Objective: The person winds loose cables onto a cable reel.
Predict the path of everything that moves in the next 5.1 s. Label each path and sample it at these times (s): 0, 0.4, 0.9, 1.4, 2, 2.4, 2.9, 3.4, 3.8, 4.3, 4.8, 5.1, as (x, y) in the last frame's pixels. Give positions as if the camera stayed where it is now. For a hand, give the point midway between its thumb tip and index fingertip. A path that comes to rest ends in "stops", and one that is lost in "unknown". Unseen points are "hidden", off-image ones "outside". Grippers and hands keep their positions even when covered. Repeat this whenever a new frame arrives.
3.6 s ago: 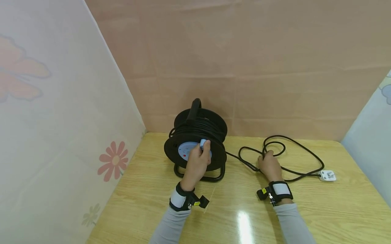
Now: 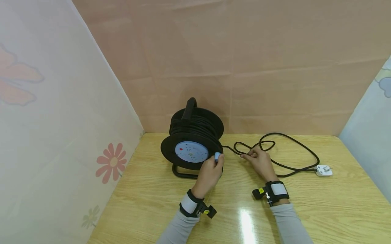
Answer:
black cable with white plug: (272, 147) (272, 147) (271, 149) (271, 150) (270, 158) stops
left hand: (225, 162) (225, 163) (224, 167) (223, 170) (222, 172) (221, 172) (220, 173) (220, 173) (220, 173) stops
right hand: (249, 157) (250, 153) (246, 155) (245, 153) (239, 154) (239, 154) (238, 157) (234, 158) (238, 149) (239, 150) (243, 145) (245, 144)

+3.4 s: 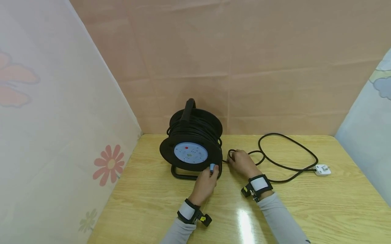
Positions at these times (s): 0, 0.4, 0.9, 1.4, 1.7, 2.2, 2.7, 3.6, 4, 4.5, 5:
black cable with white plug: (270, 161) (270, 161) (270, 160) (269, 160) (269, 160) (269, 160) (270, 160) (273, 162) (278, 164) (277, 164) (274, 163)
left hand: (220, 173) (220, 174) (219, 174) (218, 174) (217, 175) (213, 176) (209, 177) (207, 177) stops
right hand: (233, 159) (238, 149) (238, 151) (242, 145) (244, 144) (244, 142) (241, 147) (252, 154) (257, 150) (254, 152) (248, 159)

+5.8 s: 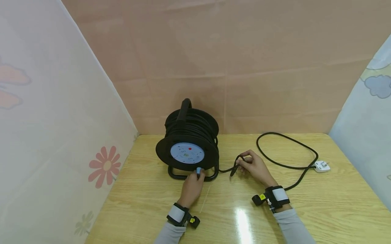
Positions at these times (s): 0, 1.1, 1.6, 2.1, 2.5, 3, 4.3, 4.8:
left hand: (204, 177) (205, 177) (205, 176) (205, 177) (205, 177) (205, 177) (189, 177) (181, 174)
right hand: (243, 160) (230, 158) (229, 161) (229, 169) (234, 168) (237, 163) (242, 157) (244, 158)

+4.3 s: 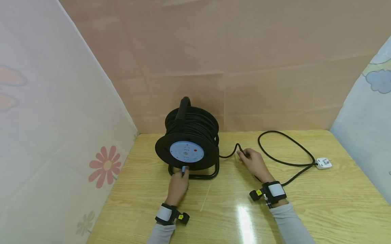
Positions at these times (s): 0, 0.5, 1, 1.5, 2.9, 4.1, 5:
left hand: (189, 176) (181, 173) (178, 172) (174, 170) (168, 164) (162, 157) (164, 151)
right hand: (243, 156) (244, 156) (245, 157) (247, 153) (250, 151) (251, 151) (247, 152)

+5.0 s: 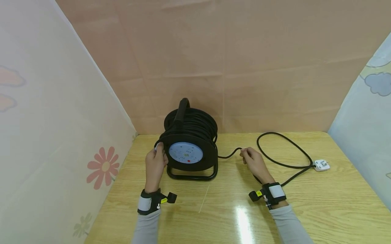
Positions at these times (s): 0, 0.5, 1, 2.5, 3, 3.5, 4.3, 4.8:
left hand: (163, 151) (167, 150) (172, 144) (184, 147) (197, 150) (208, 153) (218, 161) (219, 165)
right hand: (246, 153) (243, 154) (238, 156) (228, 165) (227, 167) stops

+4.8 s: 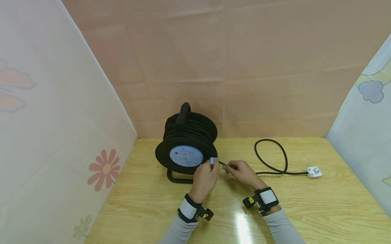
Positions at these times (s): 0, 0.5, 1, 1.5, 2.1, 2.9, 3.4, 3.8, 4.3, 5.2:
left hand: (218, 167) (218, 170) (217, 172) (216, 174) (215, 176) (212, 177) (209, 178) (206, 179) (203, 180) (196, 182)
right hand: (228, 171) (229, 171) (230, 171) (230, 171) (232, 172) (234, 173) (238, 173) (242, 174) (245, 174) (249, 173)

